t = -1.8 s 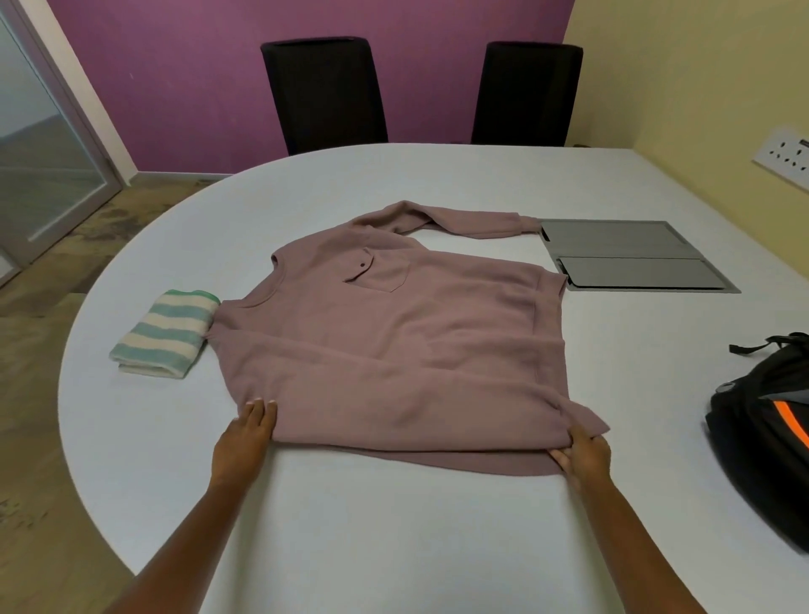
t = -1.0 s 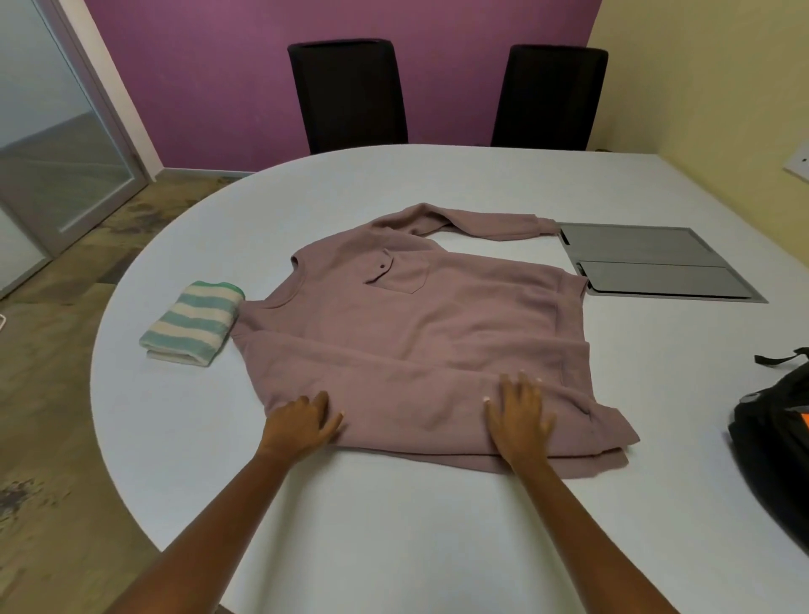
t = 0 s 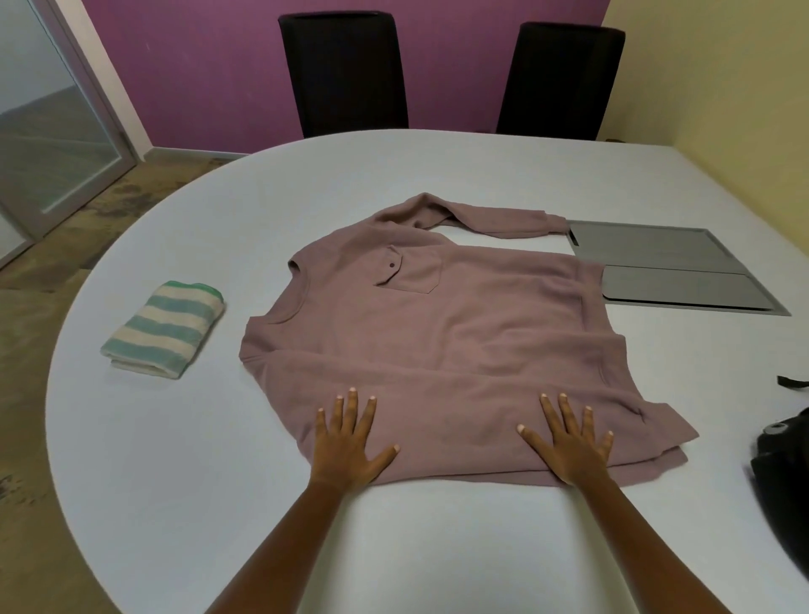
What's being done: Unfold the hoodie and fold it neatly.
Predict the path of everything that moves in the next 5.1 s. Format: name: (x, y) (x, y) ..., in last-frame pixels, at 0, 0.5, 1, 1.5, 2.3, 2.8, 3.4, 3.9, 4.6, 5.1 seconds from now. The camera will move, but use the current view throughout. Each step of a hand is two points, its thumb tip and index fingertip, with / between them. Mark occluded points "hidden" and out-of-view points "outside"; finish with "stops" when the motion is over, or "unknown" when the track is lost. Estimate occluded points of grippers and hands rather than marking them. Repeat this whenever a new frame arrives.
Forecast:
dusty pink sweatshirt: (440, 358) (443, 371) (443, 377) (431, 403) (441, 388) (438, 391) (432, 398) (431, 394) (422, 383) (401, 374)
left hand: (392, 427)/(367, 420) (338, 489)/(335, 437) (349, 458)/(329, 463) (314, 396)/(285, 442) (324, 369)/(312, 394) (313, 403)/(288, 417) (393, 427)/(380, 409) (333, 433)/(323, 419) (333, 425)/(320, 419) (352, 435)/(334, 439)
right hand: (520, 427)/(545, 392) (564, 508)/(564, 452) (615, 505)/(614, 505) (641, 460)/(662, 489) (591, 415)/(619, 443) (615, 430)/(652, 466) (478, 433)/(482, 426) (541, 454)/(554, 447) (525, 440)/(541, 431) (467, 426)/(498, 392)

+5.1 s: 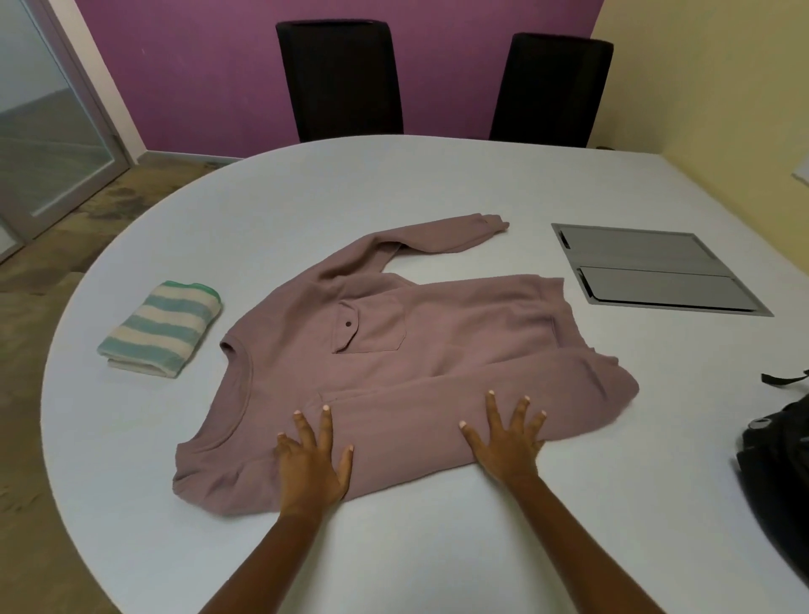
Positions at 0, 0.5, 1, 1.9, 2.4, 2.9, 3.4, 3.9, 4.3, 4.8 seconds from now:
dusty pink sweatshirt: (398, 372) (384, 357) (432, 355) (421, 348) (458, 360) (470, 362) (460, 350) (428, 359) (453, 357) (455, 356)
left hand: (350, 432)/(332, 437) (415, 465)/(342, 433) (477, 432)/(469, 435) (414, 439)/(363, 380) (551, 491)/(506, 496) (439, 390)/(427, 368) (418, 400)/(398, 385) (530, 461)/(469, 456) (430, 359)/(418, 363) (372, 388)/(362, 362)
right hand: (463, 423)/(493, 390) (464, 387)/(478, 370) (483, 424)/(496, 410) (479, 409)/(490, 372) (535, 400)/(535, 374) (459, 453)/(482, 419) (467, 435)/(493, 398) (515, 411)/(507, 375) (527, 388)/(527, 372) (506, 398)/(513, 367)

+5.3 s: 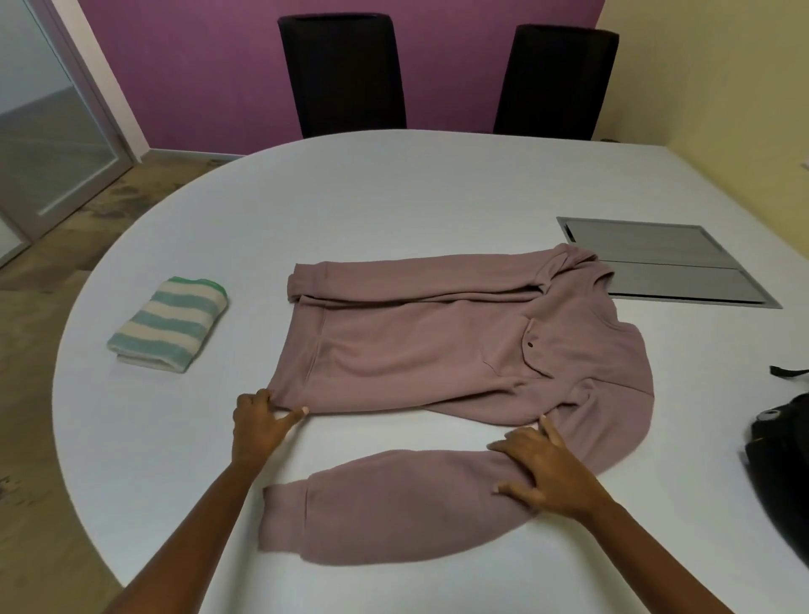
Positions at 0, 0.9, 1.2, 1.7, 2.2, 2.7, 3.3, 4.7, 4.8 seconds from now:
dusty pink sweatshirt: (461, 354) (464, 356) (463, 360) (468, 359) (464, 370) (459, 370) (459, 379) (455, 385) (454, 385)
left hand: (304, 412)/(270, 404) (257, 363)/(250, 377) (262, 390)/(252, 405) (251, 351)/(248, 368) (247, 395)/(242, 427) (242, 402)/(233, 426) (246, 421)/(241, 447) (266, 372)/(251, 380) (262, 381)/(248, 390)
right hand: (494, 476)/(493, 456) (659, 366)/(654, 375) (606, 448)/(575, 438) (588, 445)/(578, 445) (635, 447)/(632, 453) (439, 504)/(447, 473) (426, 479)/(432, 474) (395, 505)/(391, 503) (390, 495)/(389, 498)

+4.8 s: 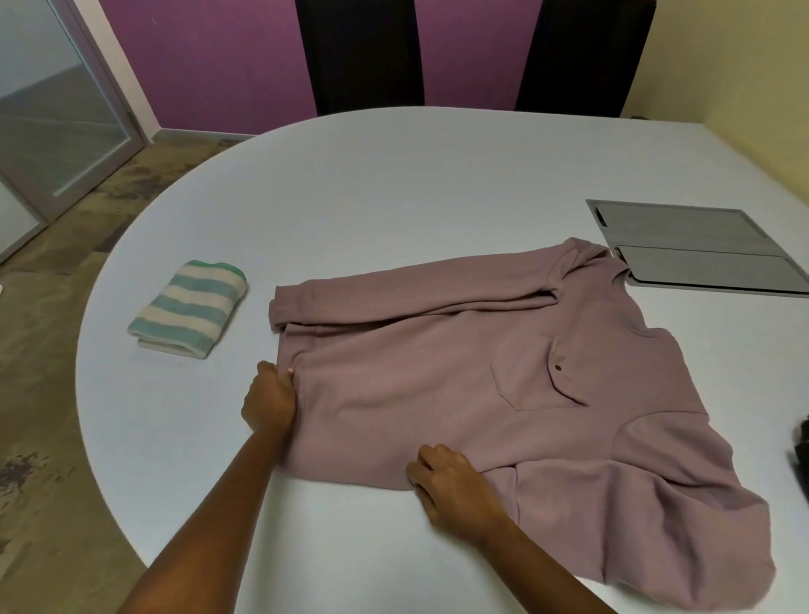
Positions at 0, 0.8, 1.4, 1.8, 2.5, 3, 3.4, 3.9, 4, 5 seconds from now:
dusty pink sweatshirt: (484, 377) (489, 385) (497, 396) (475, 377) (467, 361) (471, 360) (459, 361) (465, 359) (467, 359) (472, 371)
left hand: (285, 369)/(271, 377) (386, 437)/(382, 431) (481, 450)/(491, 441) (363, 298)/(382, 290) (401, 398)/(413, 405) (544, 439)/(530, 439) (571, 440)/(552, 421) (574, 420)/(568, 425) (568, 419)/(566, 427) (549, 470)/(548, 470)
right hand: (419, 489)/(417, 492) (519, 550)/(508, 521) (447, 409)/(435, 392) (540, 420)/(530, 391) (578, 440)/(594, 418) (627, 391)/(632, 399) (646, 413)/(628, 404) (652, 375)/(663, 385) (662, 368)/(680, 378) (665, 390)/(680, 401)

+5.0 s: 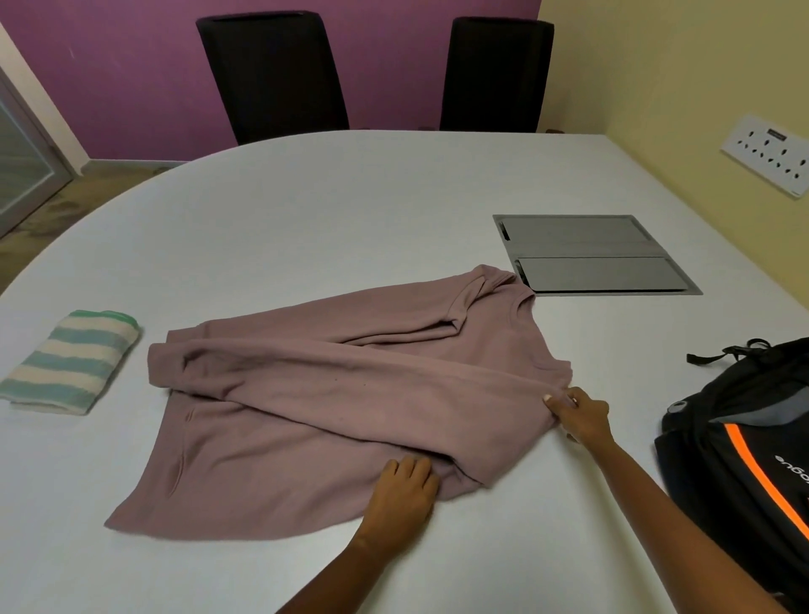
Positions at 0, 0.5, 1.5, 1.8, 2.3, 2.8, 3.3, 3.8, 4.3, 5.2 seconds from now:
dusty pink sweatshirt: (360, 399) (361, 401) (361, 407) (362, 407) (364, 404) (363, 409) (356, 413) (350, 414) (347, 420) (349, 426)
left hand: (427, 492)/(428, 492) (422, 450)/(426, 476) (268, 437)/(267, 426) (219, 396)/(230, 390) (153, 474)/(147, 464) (138, 498)/(123, 502) (225, 508)/(214, 485) (142, 543)/(171, 466) (131, 544)/(172, 484) (139, 543)/(190, 498)
right hand: (544, 398)/(556, 407) (551, 412)/(575, 402) (519, 440)/(545, 437) (503, 448)/(539, 440) (510, 444)/(535, 443) (500, 463)/(530, 451) (466, 513)/(455, 451) (513, 498)/(470, 459) (512, 517)/(455, 460) (503, 514)/(472, 480)

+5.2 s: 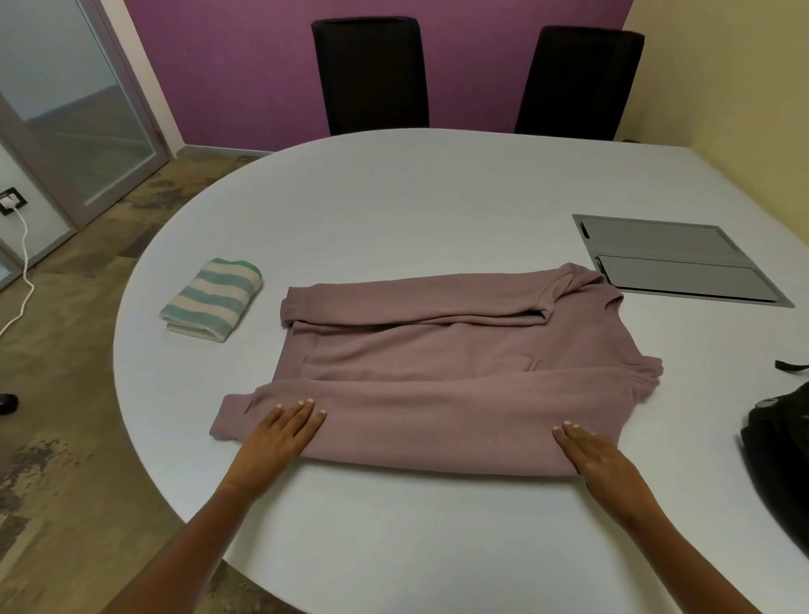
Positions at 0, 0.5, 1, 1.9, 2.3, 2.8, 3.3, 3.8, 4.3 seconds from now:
dusty pink sweatshirt: (453, 373) (453, 387) (448, 369) (453, 367) (452, 367) (451, 363) (467, 347) (459, 345) (462, 350)
left hand: (277, 442)/(315, 415) (286, 433)/(298, 436) (284, 375)/(280, 371) (245, 395)/(231, 410) (236, 398)/(230, 407) (244, 377)/(236, 389) (280, 348)/(272, 350) (237, 328)/(235, 343) (262, 336)/(265, 360)
right hand: (591, 469)/(561, 436) (595, 446)/(586, 467) (575, 347)/(561, 355) (587, 363)/(595, 367) (617, 388)/(609, 406) (590, 396)/(606, 410) (593, 390)/(605, 409) (630, 391)/(648, 408) (596, 388)/(606, 399)

